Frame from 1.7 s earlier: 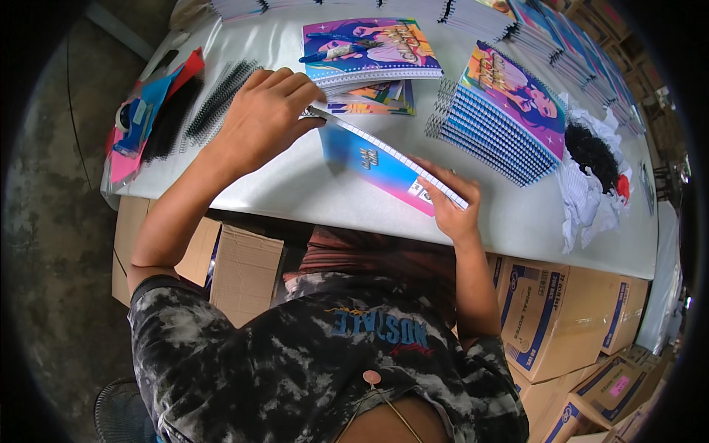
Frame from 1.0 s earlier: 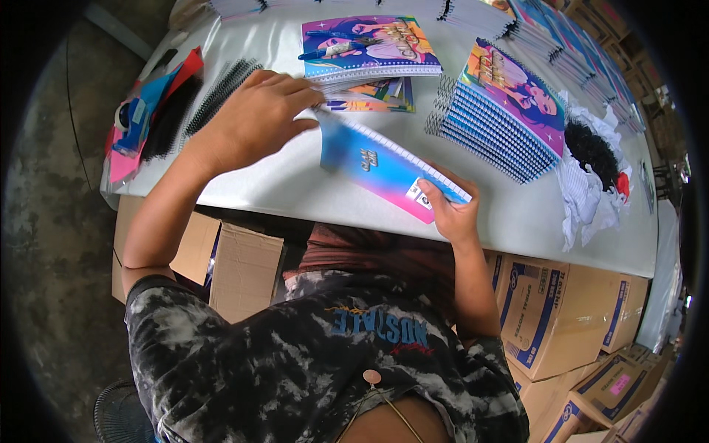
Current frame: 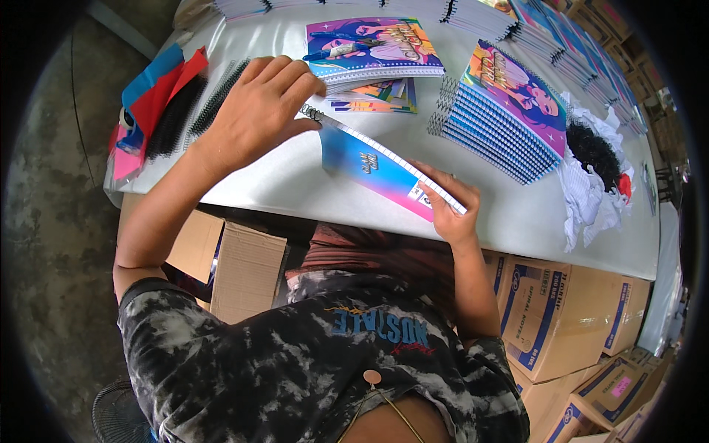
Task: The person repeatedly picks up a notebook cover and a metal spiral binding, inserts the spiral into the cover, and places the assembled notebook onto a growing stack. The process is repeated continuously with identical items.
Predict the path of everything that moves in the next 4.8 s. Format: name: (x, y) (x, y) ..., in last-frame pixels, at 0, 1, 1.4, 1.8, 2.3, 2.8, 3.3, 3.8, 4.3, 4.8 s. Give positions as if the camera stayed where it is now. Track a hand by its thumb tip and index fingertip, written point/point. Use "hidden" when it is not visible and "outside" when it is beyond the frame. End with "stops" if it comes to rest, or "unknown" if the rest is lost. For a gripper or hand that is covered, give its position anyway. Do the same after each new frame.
colorful Glam Girl notebook: (382, 168) (367, 190) (366, 167) (366, 184) (376, 149) (402, 129) (424, 212) (390, 173) (524, 93) (518, 95)
black metal spiral coil: (307, 111) (312, 151) (321, 122) (331, 144) (365, 131) (386, 124) (443, 160) (444, 165) (512, 120) (502, 118)
left hand: (302, 131)/(325, 76) (360, 215)/(327, 129) (376, 231)/(378, 168) (386, 226)/(365, 152) (408, 243)/(409, 170) (456, 224)/(442, 129) (364, 152)/(361, 141) (375, 126)/(372, 104) (487, 66)/(474, 53) (457, 69)/(453, 78)
right hand: (422, 184)/(419, 163) (393, 198)/(388, 175) (397, 190)/(394, 166) (389, 200)/(388, 171) (400, 189)/(408, 151) (413, 194)/(421, 147) (422, 145)/(412, 137) (411, 146)/(430, 123) (561, 149)/(577, 158) (565, 140)/(564, 133)

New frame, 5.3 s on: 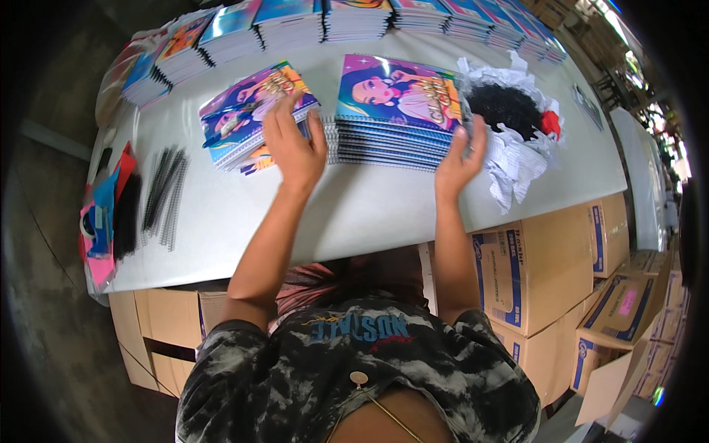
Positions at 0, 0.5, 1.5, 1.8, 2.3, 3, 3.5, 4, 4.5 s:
colorful Glam Girl notebook: (255, 109) (254, 89) (292, 210) (300, 192) (298, 193) (292, 204) (282, 224) (284, 225) (283, 215)
black metal spiral coil: hidden hidden (176, 190) (180, 190) (202, 194) (211, 193) (201, 206) (211, 214) (233, 197)
left hand: (312, 112)/(295, 93) (247, 113)/(245, 100) (183, 183)/(172, 180) (180, 176)/(180, 167) (215, 177)/(221, 188) (229, 198)/(218, 163) (257, 243)/(201, 199) (266, 255)/(207, 195) (304, 259)/(268, 204)
right hand: (458, 129)/(476, 119) (344, 155)/(360, 110) (328, 202)/(320, 187) (337, 190)/(330, 174) (335, 192)/(327, 176) (333, 204)/(316, 190) (323, 229)/(301, 218) (318, 227)/(301, 213) (314, 227)/(296, 210)

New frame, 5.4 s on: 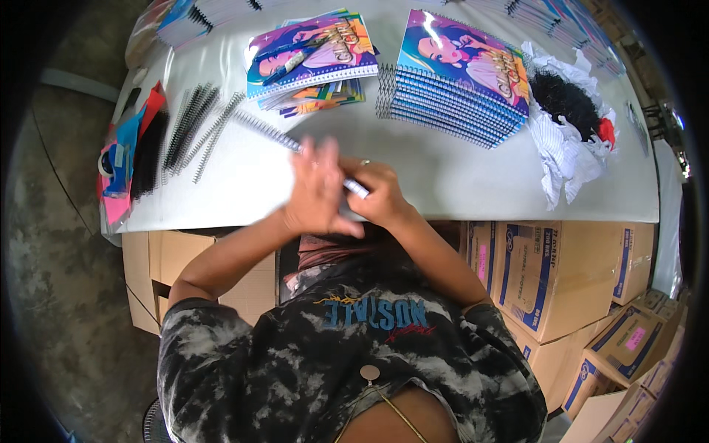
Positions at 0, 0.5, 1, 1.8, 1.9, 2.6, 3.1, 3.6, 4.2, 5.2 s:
colorful Glam Girl notebook: (305, 158) (337, 153) (378, 183) (477, 59) stops
colorful Glam Girl notebook: (311, 54) (311, 54) (311, 54) (311, 54) (311, 54) (311, 54) (309, 54) (365, 128) (343, 167) (343, 148)
black metal spiral coil: (290, 143) (334, 136) (418, 148) (491, 35) (489, 32) (489, 35) (483, 29) stops
black metal spiral coil: hidden hidden hidden hidden hidden hidden hidden hidden (222, 127) (240, 133)
left hand: (359, 222)/(330, 158) (371, 219)/(325, 142) (365, 138)/(370, 127) (422, 39)/(404, 36) (422, 43)/(407, 51) (414, 46)/(403, 48) (328, 80)/(319, 56) (279, 130)/(251, 86) (243, 127)/(237, 117) (252, 114)/(263, 143)
right hand: (338, 190)/(329, 159) (330, 210)/(324, 134) (381, 152)/(390, 141) (537, 95)/(529, 82) (532, 93)/(530, 86) (529, 95)/(536, 96) (534, 137)/(544, 130) (406, 138)/(409, 117) (382, 174)/(375, 157) (386, 153)/(376, 135)

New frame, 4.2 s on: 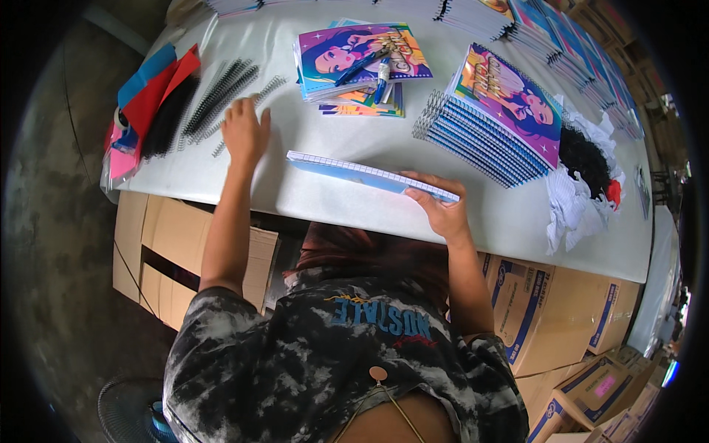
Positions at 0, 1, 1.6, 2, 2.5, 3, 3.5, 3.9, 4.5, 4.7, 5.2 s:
colorful Glam Girl notebook: (371, 177) (374, 158) (371, 162) (368, 174) (355, 187) (355, 184) (356, 184) (347, 178) (336, 161) (350, 150) (406, 196)
black metal spiral coil: (249, 111) (276, 121) (285, 118) (268, 105) (260, 130) (297, 147) (309, 142) (306, 147) (326, 150) (341, 136) (447, 158)
left hand: (270, 115)/(266, 103) (293, 105)/(295, 136) (303, 126)/(303, 107) (328, 200)/(306, 131) (309, 201)/(267, 118) (319, 192)/(286, 119) (350, 254)/(352, 178) (362, 225)/(343, 157) (376, 245)/(379, 179) (391, 245)/(380, 178) (394, 142)/(401, 134)
right hand: (407, 191)/(404, 174) (414, 172)/(410, 153) (408, 178)/(401, 157) (403, 187)/(394, 167) (378, 199)/(372, 178) (376, 199)/(371, 177) (374, 192)/(372, 167) (364, 199)/(364, 169) (359, 201)/(361, 166) (365, 194)/(371, 155) (420, 155)/(422, 150)

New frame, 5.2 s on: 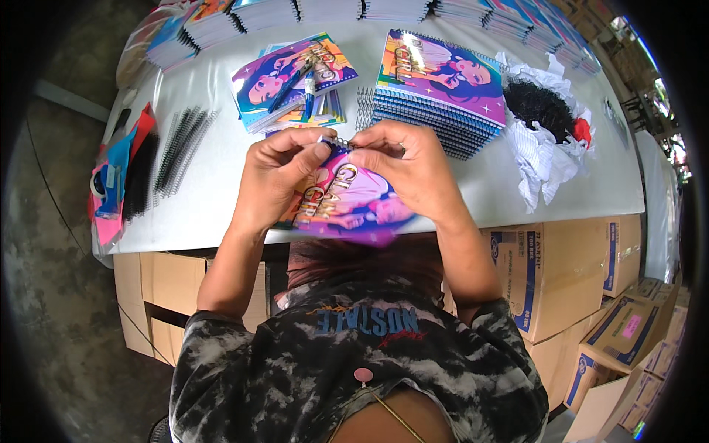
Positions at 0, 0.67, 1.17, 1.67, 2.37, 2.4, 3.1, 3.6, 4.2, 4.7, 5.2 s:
colorful Glam Girl notebook: (349, 197) (471, 35) (446, 74) stops
colorful Glam Girl notebook: (292, 75) (292, 75) (292, 75) (295, 68) (292, 58) (289, 58) (264, 73) (326, 174) (319, 179) (320, 165) (320, 169)
black metal spiral coil: (382, 150) (450, 71) (432, 101) stops
black metal spiral coil: hidden hidden hidden hidden hidden hidden hidden hidden (176, 152) (233, 158) (232, 149)
left hand: (322, 150)/(328, 141) (386, 42)/(366, 29) (360, 75)/(355, 61) (279, 102)/(271, 76) (261, 66)/(259, 51) (260, 67)/(258, 52) (213, 75)/(204, 60) (292, 189)/(294, 174) (190, 138)/(190, 138) (242, 145)/(247, 160) (250, 152)/(247, 139)
right hand: (351, 154)/(354, 149) (530, 95)/(545, 93) (487, 117)/(513, 105) (458, 143)/(486, 126) (403, 385)/(399, 384) (393, 381)/(389, 379) (361, 210)/(379, 145) (358, 181)/(358, 169) (362, 185)/(354, 164) (366, 165)/(359, 148) (363, 173)/(354, 154)

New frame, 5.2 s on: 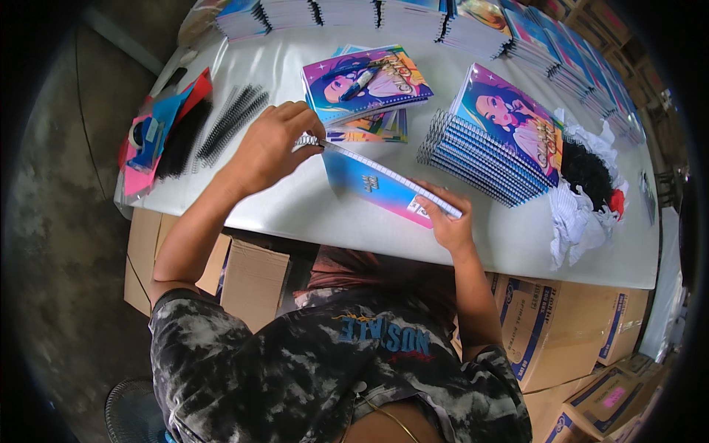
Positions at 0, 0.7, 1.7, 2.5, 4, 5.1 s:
colorful Glam Girl notebook: (384, 185) (382, 193) (365, 222) (370, 206) (390, 229) (518, 120)
black metal spiral coil: (299, 141) (305, 142) (311, 182) (330, 166) (428, 205) (536, 99)
left hand: (316, 148)/(317, 135) (328, 162)/(315, 111) (325, 200)/(282, 146) (374, 273)/(382, 217) (380, 188)/(386, 178) (474, 96)/(456, 94)
right hand: (419, 199)/(416, 178) (416, 209)/(408, 191) (389, 229)/(383, 212) (390, 218)/(388, 197) (395, 199)/(398, 199) (560, 160)/(564, 151)

